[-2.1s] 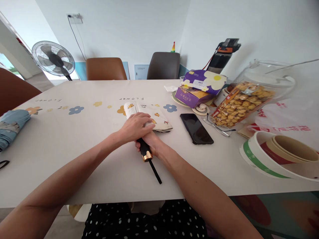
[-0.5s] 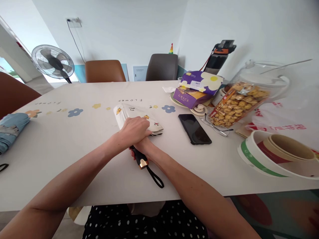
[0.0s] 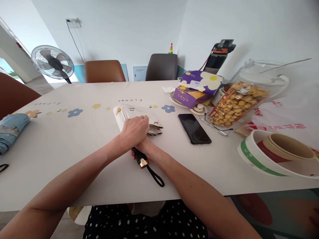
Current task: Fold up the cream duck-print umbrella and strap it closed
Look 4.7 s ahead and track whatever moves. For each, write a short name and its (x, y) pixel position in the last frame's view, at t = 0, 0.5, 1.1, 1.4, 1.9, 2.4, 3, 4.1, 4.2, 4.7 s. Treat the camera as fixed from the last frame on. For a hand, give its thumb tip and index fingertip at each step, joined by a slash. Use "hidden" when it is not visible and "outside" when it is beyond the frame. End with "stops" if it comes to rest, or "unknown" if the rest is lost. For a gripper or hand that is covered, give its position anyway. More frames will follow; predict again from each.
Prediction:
left hand: (145, 123)/(144, 127) (141, 123)/(143, 122) (138, 112)/(139, 111) (132, 106)/(131, 107) (128, 109)/(127, 109) (129, 116)/(127, 117) (129, 116)/(125, 118) (130, 118)/(126, 120) stops

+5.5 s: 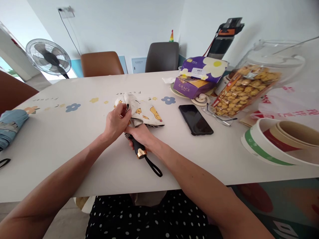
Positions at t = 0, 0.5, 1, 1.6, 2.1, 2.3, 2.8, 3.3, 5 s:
cream duck-print folding umbrella: (133, 118) (133, 119) (133, 119) (133, 119) (133, 119) (132, 118) (133, 115) (136, 111) (127, 118)
left hand: (130, 111)/(127, 113) (130, 112)/(128, 113) (130, 112)/(128, 113) (131, 112)/(126, 115) (130, 113)/(125, 116) (128, 112)/(125, 114) (108, 99)/(107, 102) (113, 106)/(109, 105) unknown
right hand: (119, 127)/(127, 130) (119, 128)/(127, 131) (119, 128)/(128, 132) (119, 128)/(128, 131) (118, 128)/(127, 131) (121, 129)/(127, 131) (124, 127)/(129, 130) (133, 113)/(137, 120) (122, 132)/(128, 135)

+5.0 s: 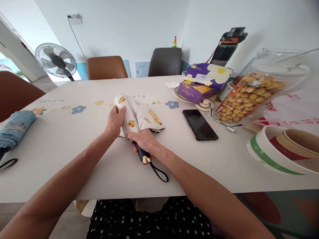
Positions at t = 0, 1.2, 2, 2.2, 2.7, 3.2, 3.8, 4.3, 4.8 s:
right hand: (127, 136)/(133, 138) (124, 135)/(131, 138) (124, 137)/(128, 139) (126, 134)/(132, 136) (123, 139)/(130, 140) (126, 142)/(128, 138) stops

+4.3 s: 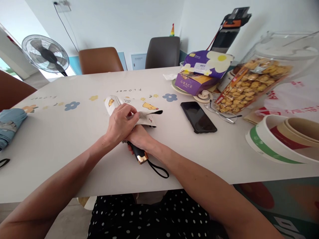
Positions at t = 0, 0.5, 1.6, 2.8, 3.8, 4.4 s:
cream duck-print folding umbrella: (127, 120) (127, 121) (126, 121) (126, 121) (133, 117) (135, 115)
left hand: (135, 114)/(136, 116) (132, 115)/(140, 115) (135, 114)/(139, 114) (136, 115)/(139, 115) (127, 110)/(129, 105) (129, 107)/(126, 106)
right hand: (123, 139)/(126, 139) (124, 138)/(126, 139) (124, 138)/(126, 138) (124, 139)/(126, 139) (122, 132)/(127, 132) (124, 128)/(129, 129)

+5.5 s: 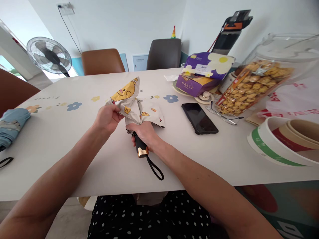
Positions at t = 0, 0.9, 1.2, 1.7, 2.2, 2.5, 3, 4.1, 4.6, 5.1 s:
left hand: (121, 110)/(121, 98) (119, 96)/(122, 93) (117, 100)/(117, 96) (118, 101)/(117, 98) (117, 101)/(116, 99) (122, 105)/(120, 102) (124, 106)/(124, 103) (125, 107)/(125, 104) stops
right hand: (126, 127)/(131, 130) (126, 126)/(131, 129) (126, 124)/(131, 128) (126, 119)/(130, 127) (125, 121)/(129, 127) (126, 122)/(129, 127) (126, 122)/(130, 126) (126, 125)/(130, 128) stops

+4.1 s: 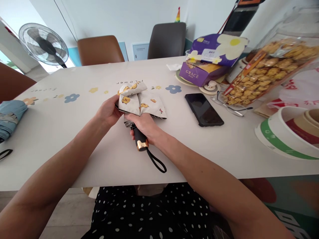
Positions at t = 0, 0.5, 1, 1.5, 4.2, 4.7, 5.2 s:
right hand: (125, 116)/(130, 119) (124, 117)/(129, 119) (124, 118)/(128, 119) (124, 118)/(128, 120) (124, 120)/(128, 121) (124, 121)/(129, 122) (123, 123)/(129, 123)

